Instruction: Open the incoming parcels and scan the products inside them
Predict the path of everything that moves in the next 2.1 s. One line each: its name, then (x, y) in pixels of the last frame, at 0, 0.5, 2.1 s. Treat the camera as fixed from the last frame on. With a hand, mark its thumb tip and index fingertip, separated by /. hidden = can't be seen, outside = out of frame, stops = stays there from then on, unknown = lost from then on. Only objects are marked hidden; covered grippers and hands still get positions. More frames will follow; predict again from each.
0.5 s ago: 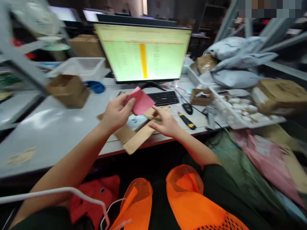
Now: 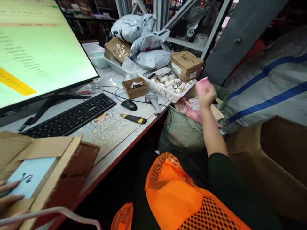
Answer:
brown cardboard parcel box with taped flaps: (17, 205) (22, 197) (68, 161)
right hand: (200, 87)/(200, 86) (87, 133)/(87, 124) (92, 169)/(95, 156)

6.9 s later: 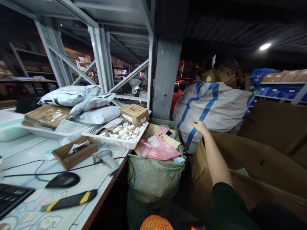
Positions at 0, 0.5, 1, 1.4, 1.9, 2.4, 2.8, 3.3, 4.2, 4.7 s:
grey handheld barcode scanner: (106, 159) (106, 159) (106, 159) (104, 163) outside (99, 170) (95, 171) stops
right hand: (192, 120)/(192, 120) (178, 131)/(176, 132) (132, 163)/(130, 160) (103, 170)/(108, 165) outside (101, 167)/(108, 161) outside outside outside outside

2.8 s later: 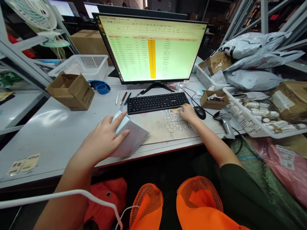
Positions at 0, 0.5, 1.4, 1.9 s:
pale blue-white product box: (129, 135) (129, 135) (134, 134) (135, 132)
left hand: (127, 128)/(123, 111) (128, 130)/(125, 113) (134, 127)/(131, 113) (137, 126)/(136, 113)
right hand: (182, 110)/(181, 106) (170, 105)/(174, 104) (173, 105)/(176, 101) (164, 100)/(166, 97)

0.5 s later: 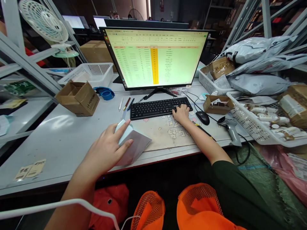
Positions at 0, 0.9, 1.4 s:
pale blue-white product box: (131, 143) (137, 141) (137, 140)
left hand: (131, 137)/(128, 120) (136, 135)/(134, 120) (139, 133)/(138, 120)
right hand: (173, 110)/(177, 109) (176, 110)/(179, 106) (166, 105)/(169, 102)

